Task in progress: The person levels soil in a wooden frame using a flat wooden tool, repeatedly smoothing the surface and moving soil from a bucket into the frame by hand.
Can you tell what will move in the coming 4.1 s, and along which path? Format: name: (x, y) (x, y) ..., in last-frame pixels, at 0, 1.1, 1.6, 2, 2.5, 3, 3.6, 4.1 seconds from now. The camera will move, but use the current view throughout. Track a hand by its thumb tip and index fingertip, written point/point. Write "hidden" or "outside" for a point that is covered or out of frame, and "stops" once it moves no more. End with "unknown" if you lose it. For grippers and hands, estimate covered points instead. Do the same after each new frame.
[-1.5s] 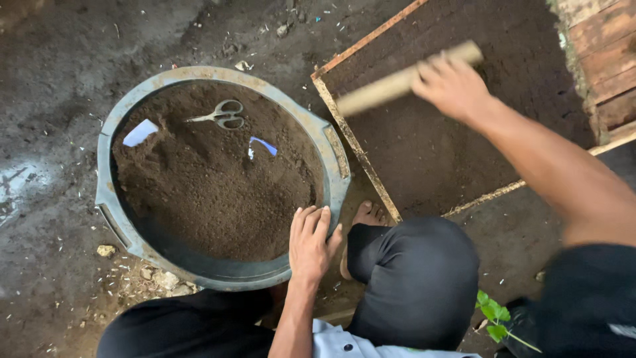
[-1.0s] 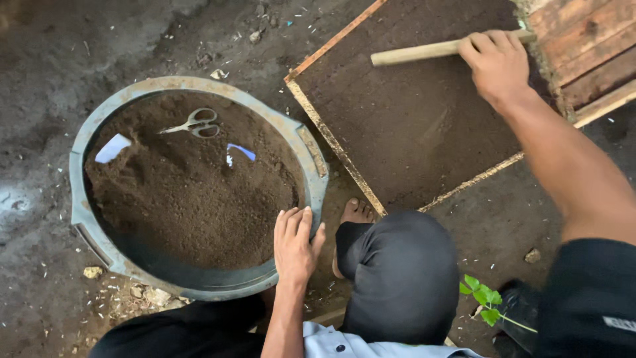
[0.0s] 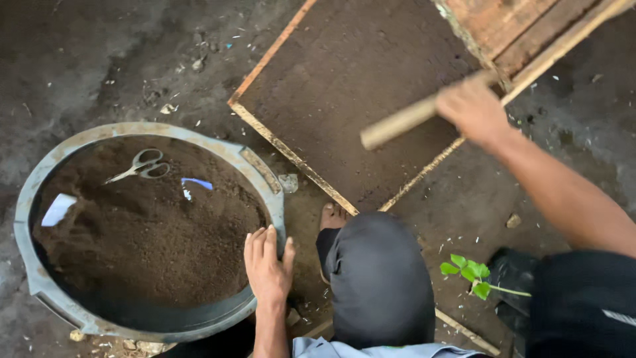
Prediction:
flat wooden slat: (429, 108) (443, 98) (415, 83) (430, 100) (435, 111) (425, 92) (419, 87) (356, 121)
right hand: (449, 106)/(448, 108) (464, 100)/(457, 94) (444, 72)/(433, 75) (446, 88)/(445, 93) (447, 107)/(451, 104) (439, 107)/(445, 110) (430, 119)/(438, 115) (348, 158)/(361, 157)

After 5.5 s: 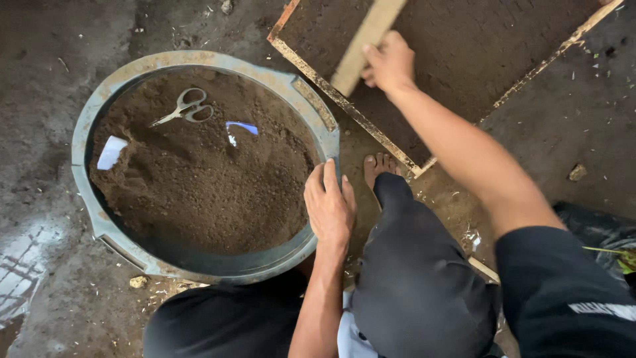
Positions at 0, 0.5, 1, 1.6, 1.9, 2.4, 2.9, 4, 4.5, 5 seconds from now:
flat wooden slat: (374, 32) (390, 40) (414, 51) (388, 39) (349, 55) (356, 47) (381, 36) (426, 66) (439, 76) (400, 63)
right hand: (368, 47)/(372, 46) (383, 62)/(391, 69) (408, 71)/(414, 73) (395, 48)/(404, 50) (369, 69)/(372, 67) (370, 69)/(371, 61) (397, 40)/(386, 29) (448, 60)/(435, 62) (463, 68)/(452, 75) (420, 91)/(427, 81)

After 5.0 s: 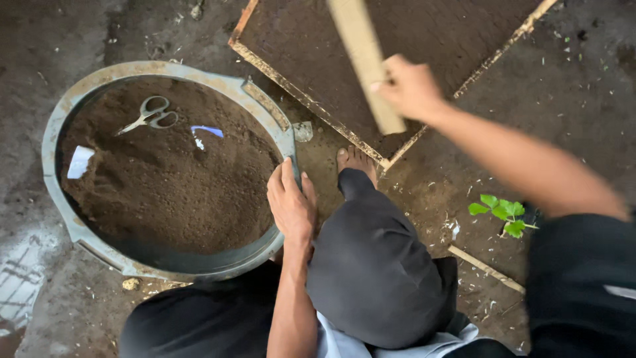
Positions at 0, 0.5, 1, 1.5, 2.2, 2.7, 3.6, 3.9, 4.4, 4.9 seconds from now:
flat wooden slat: (364, 58) (348, 66) (356, 84) (377, 87) (369, 50) (369, 75) outside stops
left hand: (302, 175)/(286, 160) (303, 175)/(286, 160) (304, 175)/(288, 161) (305, 175)/(288, 160) (304, 174)/(289, 161) (306, 175)/(292, 161) (387, 101)/(380, 84) (406, 77)/(405, 54) (399, 74)/(417, 58) (246, 139)/(254, 122)
right hand: (378, 86)/(385, 76) (351, 92)/(366, 91) (369, 113)/(376, 105) (385, 119)/(395, 110) (382, 67)/(393, 58) (392, 91)/(394, 98) unknown

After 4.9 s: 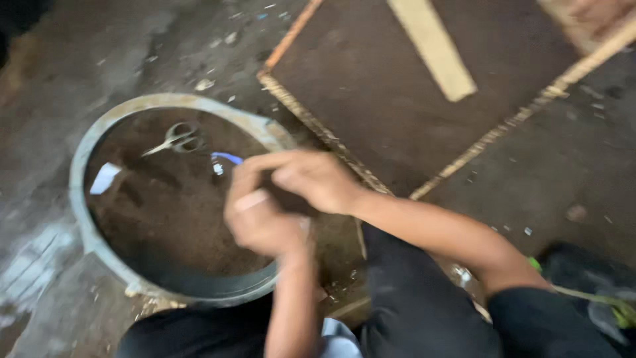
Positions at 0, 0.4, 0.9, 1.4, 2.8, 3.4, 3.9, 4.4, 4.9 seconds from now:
flat wooden slat: (429, 40) (425, 25) outside outside (410, 103) (404, 118) (404, 125) (392, 116) (408, 95)
left hand: (265, 178)/(274, 162) (301, 214)/(272, 196) (318, 208)/(300, 190) stops
right hand: (292, 160)/(272, 156) (440, 73)/(461, 49) (506, 18)/(513, 18) (475, 8)/outside (432, 138)/(441, 131) (431, 148)/(440, 138) (437, 147)/(445, 135) (421, 155)/(430, 146) (424, 139)/(434, 132)

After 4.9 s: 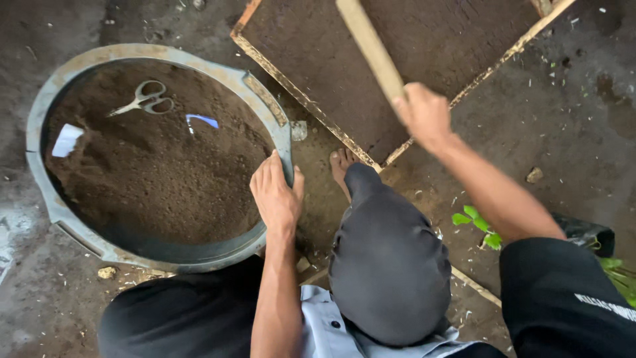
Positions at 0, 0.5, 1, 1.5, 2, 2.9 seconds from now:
flat wooden slat: (378, 60) (392, 42) (476, 23) (458, 31) (456, 40) (460, 77)
right hand: (395, 101)/(403, 94) (399, 91)/(410, 88) (474, 49)/(487, 49) (459, 66)/(471, 67) (446, 80)/(454, 82) (420, 112)/(429, 120)

